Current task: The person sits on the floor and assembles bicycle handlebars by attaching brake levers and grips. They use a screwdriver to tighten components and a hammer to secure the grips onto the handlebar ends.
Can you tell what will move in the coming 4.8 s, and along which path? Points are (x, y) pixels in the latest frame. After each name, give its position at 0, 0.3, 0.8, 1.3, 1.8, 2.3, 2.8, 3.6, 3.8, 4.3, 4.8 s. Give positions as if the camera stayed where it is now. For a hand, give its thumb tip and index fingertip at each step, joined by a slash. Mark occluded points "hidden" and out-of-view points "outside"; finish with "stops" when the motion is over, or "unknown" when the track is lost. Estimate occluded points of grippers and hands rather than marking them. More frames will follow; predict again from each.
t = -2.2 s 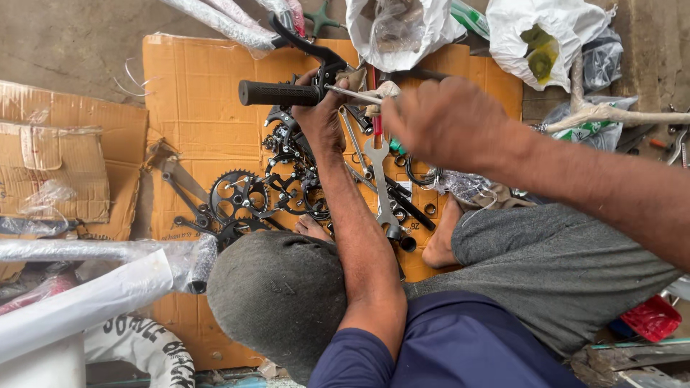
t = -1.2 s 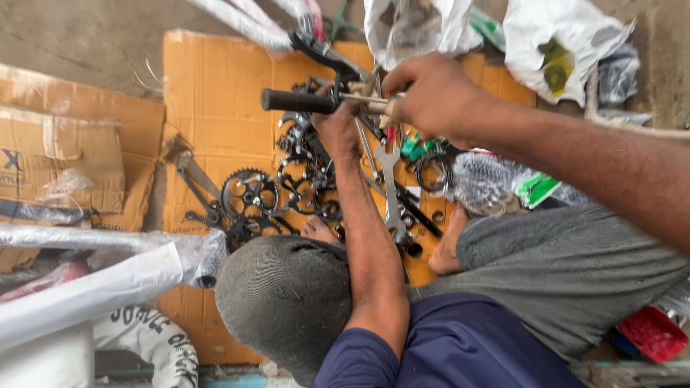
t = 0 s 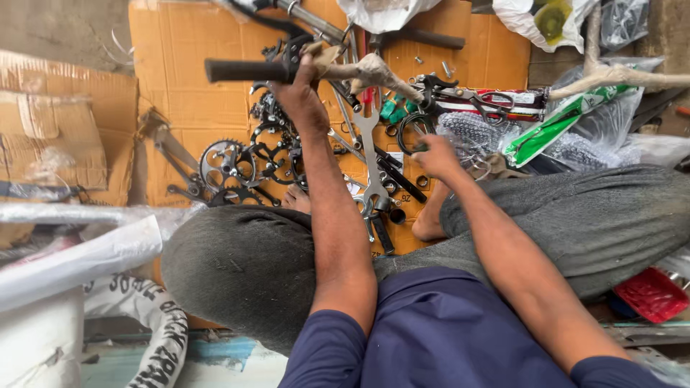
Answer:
wrapped handlebar with black grips, brake levers and stem: (369, 71) (364, 69) (360, 65) (281, 53) (361, 85) (404, 119) (380, 134) (386, 138) (387, 136) (382, 134) (392, 138)
green-handled screwdriver: (370, 124) (378, 143) (388, 167) stops
left hand: (308, 56)/(283, 51) (298, 65)/(276, 63) (375, 62)/(362, 68) (252, 59)/(276, 50) (366, 96)/(370, 91) (307, 86)/(298, 89) (267, 95)/(286, 89) (270, 92)/(288, 84) (273, 87)/(294, 86) (267, 91)/(284, 80) (286, 88)/(296, 90)
right hand: (414, 155)/(415, 145) (392, 184)/(389, 169) (383, 205)/(384, 199) (375, 141)/(376, 137) (416, 81)/(378, 85) (405, 95)/(372, 106) (373, 136)/(358, 142) (380, 147)/(378, 143) (382, 145)/(371, 146) (381, 143)/(370, 142) (382, 148)/(379, 150)

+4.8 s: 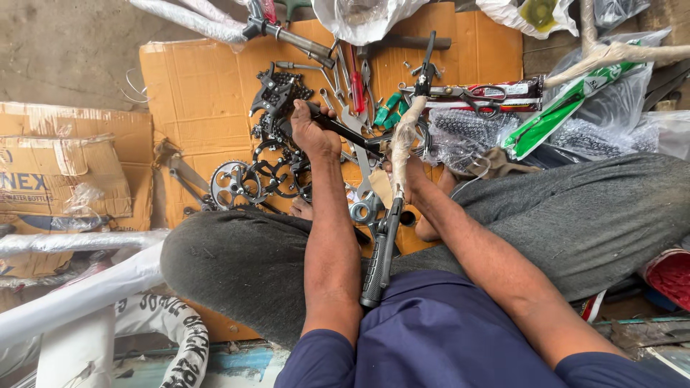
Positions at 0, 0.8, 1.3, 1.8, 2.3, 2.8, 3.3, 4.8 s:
wrapped handlebar with black grips, brake levers and stem: (402, 140) (419, 156) outside (489, 22) (536, 11) outside outside outside
small oil bottle with red nozzle: hidden hidden hidden hidden hidden outside (405, 80) (364, 82)
left hand: (294, 103)/(304, 104) (314, 81)/(335, 73) (493, 32)/outside (513, 33)/(511, 39) (565, 2)/outside outside outside outside/(310, 9)
right hand: (394, 150)/(392, 153) (446, 133)/(404, 143) (511, 28)/outside (599, 105)/(612, 93) (644, 129)/(678, 124) outside (387, 118)/(406, 47) (343, 126)/(355, 60)

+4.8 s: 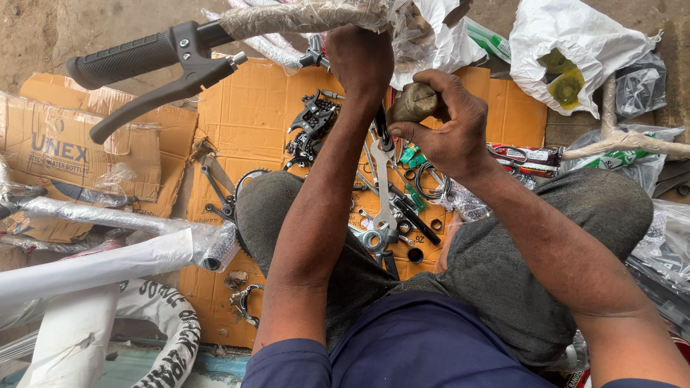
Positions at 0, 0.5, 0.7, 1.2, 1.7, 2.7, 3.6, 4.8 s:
wrapped handlebar with black grips, brake levers and stem: (356, 13) (366, 16) (360, 24) (363, 63) (355, 79) (403, 146) (392, 158) (403, 160)
small oil bottle with red nozzle: (413, 106) (462, 66) (508, 67) (496, 100) (496, 98) stops
left hand: (381, 18)/(374, 43) (379, 15)/(374, 37) (379, 27)/(373, 43) (377, 56)/(358, 25) (370, 73)/(362, 53) (266, 117)/(273, 122) (304, 138)/(309, 143) (312, 133)/(317, 137)
right hand: (390, 135)/(412, 82) (459, 52)/(472, 32) (517, 45)/(523, 56) (495, 84)/(503, 91) (494, 65)/(507, 81) (390, 160)/(384, 162) (393, 166)/(385, 170) (394, 174)/(391, 171)

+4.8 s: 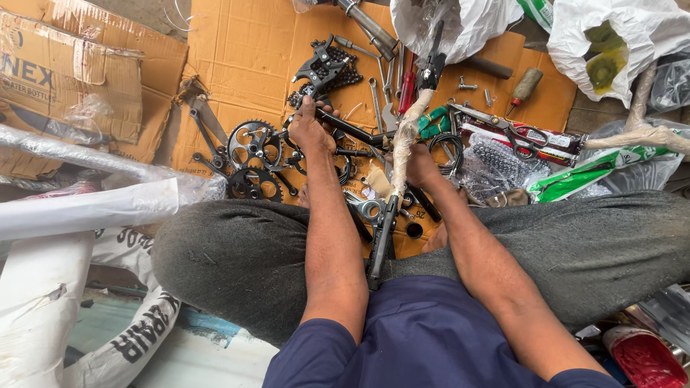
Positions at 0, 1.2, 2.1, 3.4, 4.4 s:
left hand: (306, 97)/(312, 102) (300, 98)/(309, 101) (294, 104)/(308, 103) (300, 115)/(315, 112) (301, 121)/(315, 115)
right hand: (393, 153)/(389, 149) (390, 153)/(395, 146) (392, 153)/(388, 156) (394, 155)/(387, 161) (390, 165)/(386, 172)

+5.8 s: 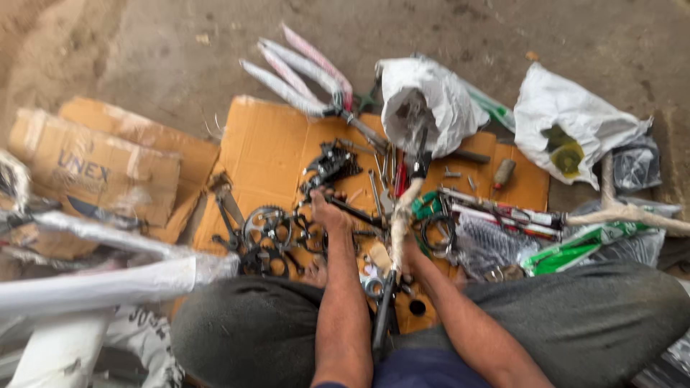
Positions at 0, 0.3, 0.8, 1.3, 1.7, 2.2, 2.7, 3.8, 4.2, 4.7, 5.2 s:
right hand: (388, 230)/(387, 233) (391, 228)/(390, 233) (385, 235)/(383, 234) (387, 229)/(385, 231) (394, 227)/(385, 233) (385, 227)/(379, 230) (397, 222)/(388, 223) (400, 218)/(395, 224) (397, 217)/(391, 223) (403, 217)/(392, 218) (397, 213)/(389, 217)

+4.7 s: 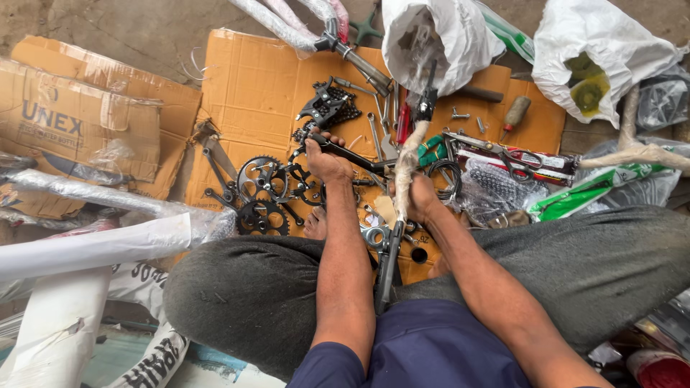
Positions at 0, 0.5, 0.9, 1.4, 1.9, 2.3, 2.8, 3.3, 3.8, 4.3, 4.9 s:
right hand: (406, 170)/(395, 171) (400, 165)/(391, 171) (401, 167)/(392, 172) (399, 168)/(394, 174) (397, 167)/(388, 170) (396, 173)/(387, 178) (389, 179)/(385, 188) (397, 173)/(390, 178) stops

